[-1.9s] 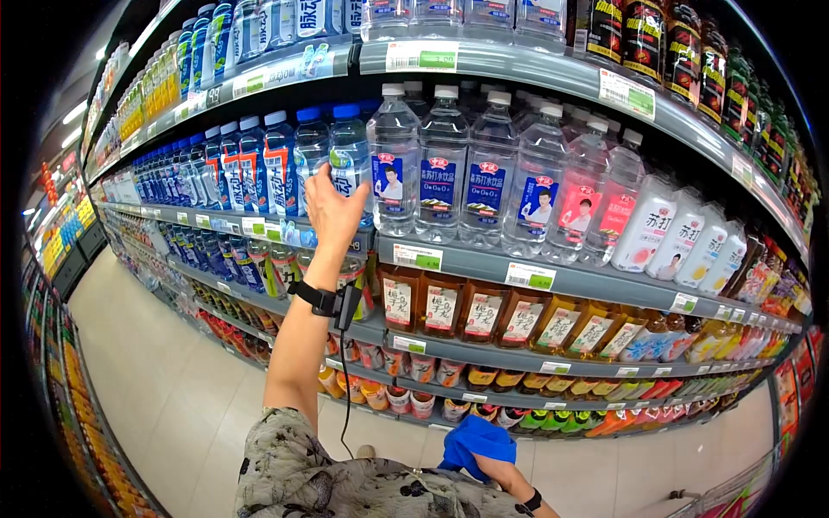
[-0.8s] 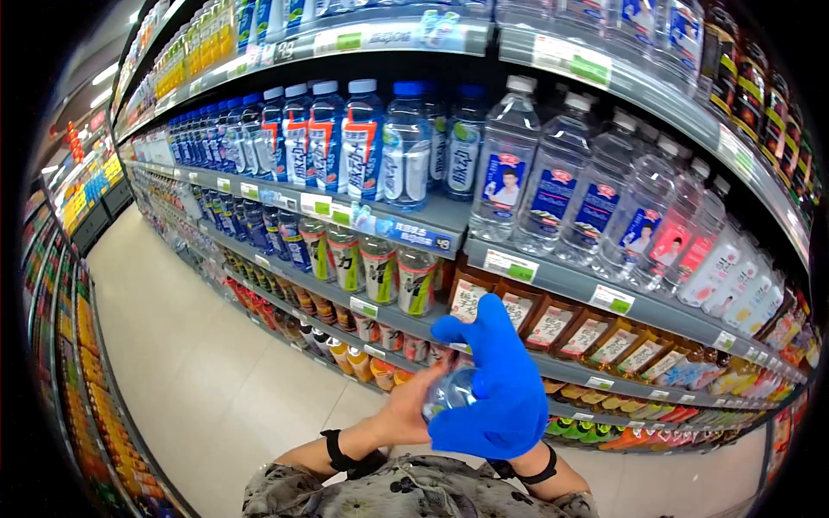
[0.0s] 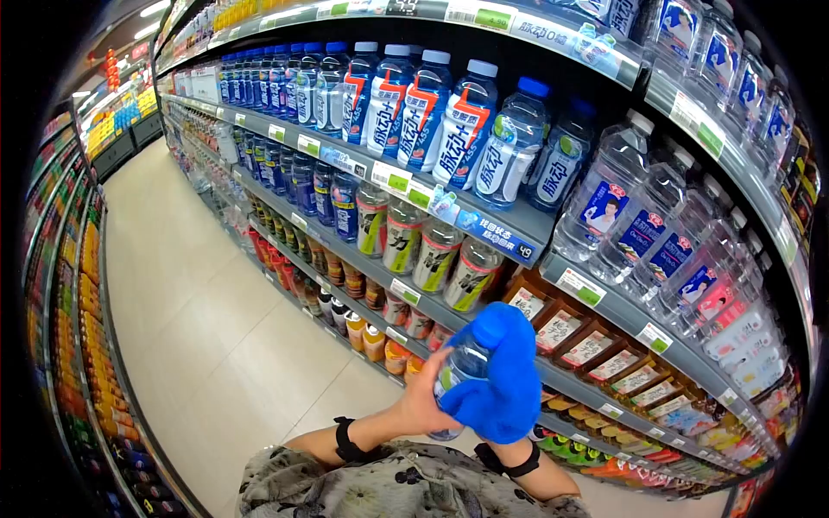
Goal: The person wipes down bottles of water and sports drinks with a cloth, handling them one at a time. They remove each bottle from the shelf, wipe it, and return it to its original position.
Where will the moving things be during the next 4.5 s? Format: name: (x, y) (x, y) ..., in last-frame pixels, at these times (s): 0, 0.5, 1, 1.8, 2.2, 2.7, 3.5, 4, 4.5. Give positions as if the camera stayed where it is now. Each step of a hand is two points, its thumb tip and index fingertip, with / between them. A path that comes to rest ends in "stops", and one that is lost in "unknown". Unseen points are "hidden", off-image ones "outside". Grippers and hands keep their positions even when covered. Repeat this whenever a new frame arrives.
blue cloth: (503, 378) (501, 390) (444, 420) (504, 369) (529, 348) (453, 397) (496, 399) (500, 417) (497, 418)
blue-capped drink bottle with lime label: (464, 369) (459, 365) (447, 361) (471, 342) (473, 363) (497, 335) (515, 185) (563, 161) (567, 160)
left hand: (470, 414)/(453, 344) (476, 402)/(439, 331) (466, 382)/(416, 323) (478, 382)/(448, 332) (477, 384)/(459, 341) (491, 376)/(478, 311) (543, 240)/(511, 186) (573, 191)/(543, 135) (574, 190)/(547, 145)
right hand: (463, 369)/(503, 322) (501, 361)/(474, 325) (465, 350)/(432, 344) (478, 374)/(474, 358) (479, 354)/(492, 338) (466, 389)/(478, 347) (482, 398)/(482, 380) (485, 411)/(483, 412) (483, 417)/(475, 415)

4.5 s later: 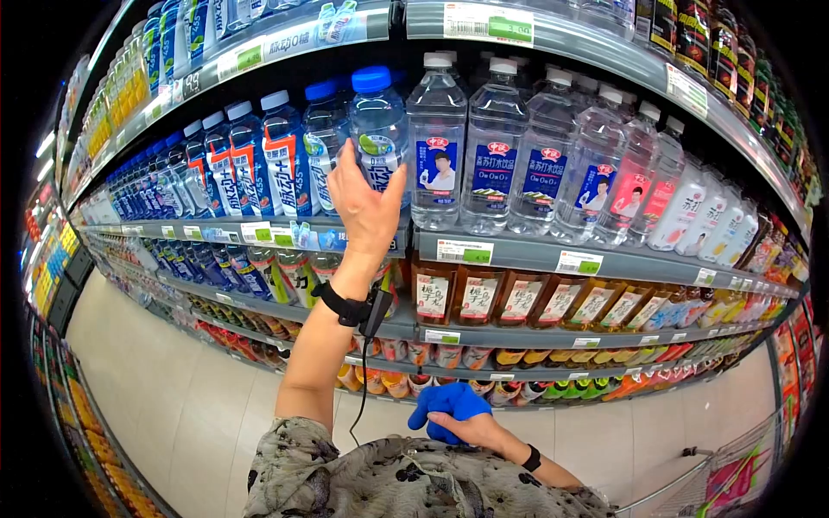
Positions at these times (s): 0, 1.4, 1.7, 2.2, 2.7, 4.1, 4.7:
blue cloth: (448, 407) (450, 410) (455, 403) (464, 374) (427, 386) (459, 399) (454, 411)
blue-capped drink bottle with lime label: (325, 140) (321, 151) (303, 180) (381, 337) hidden (412, 346) (422, 359)
left hand: (401, 164)/(350, 138) (338, 146)/(290, 126) (341, 184)/(272, 159) (406, 359)/(356, 300) (432, 408)/(414, 359) (442, 396)/(387, 327) (440, 394)/(384, 334)
right hand: (432, 411)/(427, 412) (434, 411)/(431, 410) (439, 406)/(436, 412) (442, 429)/(429, 394) (417, 363)/(411, 349) (443, 369)/(430, 344) (437, 360)/(415, 353)

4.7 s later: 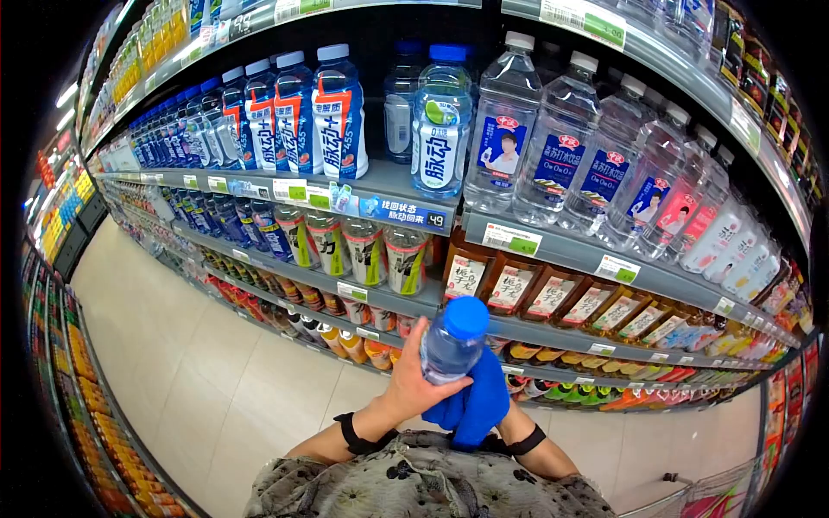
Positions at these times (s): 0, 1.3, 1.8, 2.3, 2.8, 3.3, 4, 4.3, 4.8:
blue cloth: (477, 401) (449, 395) (448, 395) (444, 395) (449, 398) (451, 395) (455, 396) stops
blue-capped drink bottle with lime label: (452, 344) (351, 119) (386, 102) (395, 95) (390, 106) (390, 106) (392, 114) stops
left hand: (465, 382)/(419, 314) (387, 142)/(349, 123) (408, 128)/(349, 97) (413, 125)/(354, 98) (410, 130)/(360, 103) (404, 133)/(361, 104) (356, 123)/(310, 107) (412, 145)/(354, 120) (391, 154)/(361, 126)
right hand: (467, 347)/(445, 337) (436, 397)/(436, 375) (441, 396)/(444, 382) (435, 397)/(438, 383) (439, 399)/(442, 388) (441, 396)/(444, 382) (443, 401)/(446, 382) (444, 402)/(445, 386) (450, 403)/(452, 383)

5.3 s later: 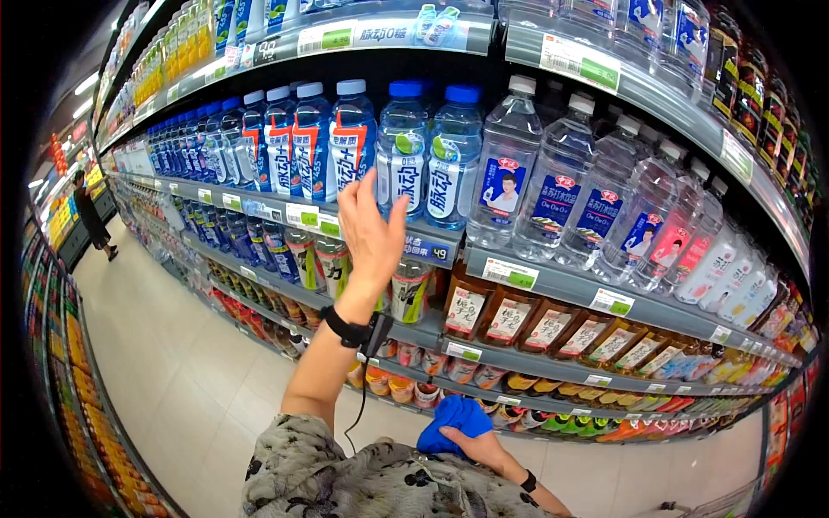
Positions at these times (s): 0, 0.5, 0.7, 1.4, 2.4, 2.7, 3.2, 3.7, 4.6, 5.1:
blue cloth: (453, 422) (453, 422) (447, 421) (447, 422) (458, 382) (427, 421) (327, 462) (203, 440) (134, 359) (164, 364)
pale-capped sports drink bottle with red and white label: (350, 140) (350, 140) (353, 142) (337, 166) (444, 352) (376, 386) (273, 427) (169, 472) (126, 358) (120, 318)
left hand: (405, 195)/(373, 169) (367, 149)/(322, 136) (367, 149)/(323, 133) (362, 179)/(295, 156) (435, 394)/(414, 347) (438, 452)/(410, 397) (301, 448)/(248, 419) (186, 488)/(138, 447) (161, 377)/(145, 361) (118, 328)/(120, 313)
right hand: (442, 427)/(448, 407) (442, 425)/(444, 410) (437, 424)/(440, 410) (440, 424)/(445, 412) (434, 387)/(453, 344) (426, 393)/(423, 372) (318, 469)/(311, 450) (207, 440)/(204, 434) (126, 336)/(128, 328) (160, 341)/(162, 345)

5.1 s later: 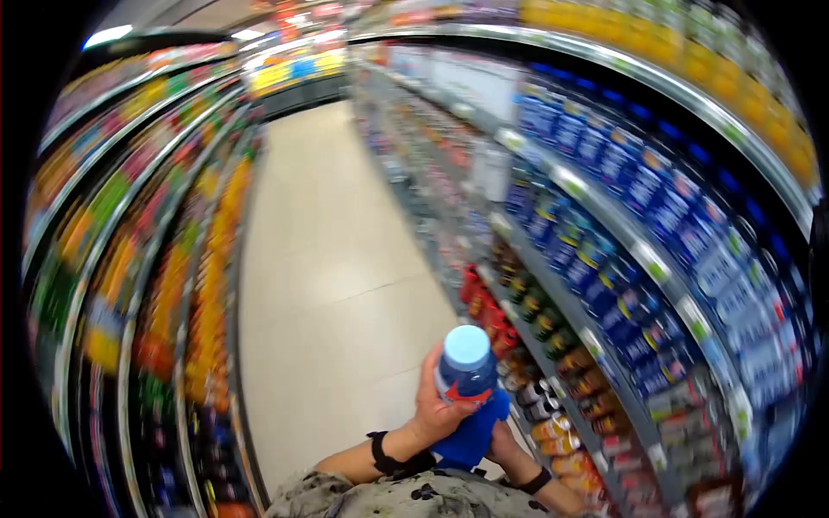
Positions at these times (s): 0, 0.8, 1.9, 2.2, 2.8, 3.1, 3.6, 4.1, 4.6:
blue cloth: (471, 431) (594, 497) outside outside outside outside outside outside (699, 501)
pale-capped sports drink bottle with red and white label: (465, 370) (670, 416) hidden hidden hidden (790, 397) stops
pale-capped sports drink bottle with red and white label: (786, 372) (786, 372) (786, 372) (786, 372) (786, 372) (786, 372) (789, 373) (771, 406) hidden
left hand: (475, 407)/(446, 340) (661, 471)/(689, 395) unknown
right hand: (488, 404)/(470, 392) (613, 488)/(619, 476) outside outside outside outside outside outside (696, 487)/(709, 480)

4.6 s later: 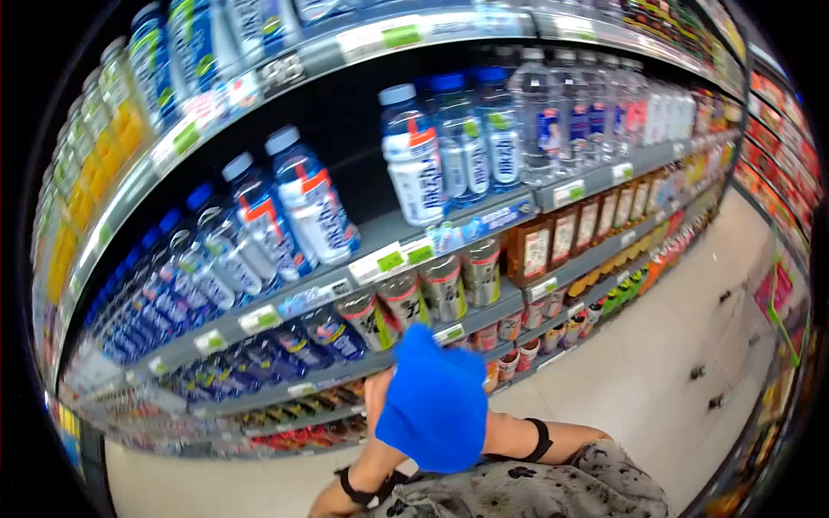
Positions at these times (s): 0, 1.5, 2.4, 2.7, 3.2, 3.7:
blue cloth: (434, 399) (429, 416) (431, 434) (442, 426) (458, 398) (468, 414)
pale-capped sports drink bottle with red and white label: hidden (375, 363) (381, 382) (400, 374) (346, 256) (356, 170)
left hand: (426, 405)/(400, 372) (411, 404)/(373, 369) (382, 430)/(348, 357) (427, 417)/(377, 351) (393, 296)/(337, 256) (395, 194)/(318, 170)
right hand: (397, 412)/(395, 392) (415, 407)/(407, 389) (427, 411)/(419, 395) (429, 406)/(426, 373) (458, 376)/(458, 363) (462, 394)/(463, 384)

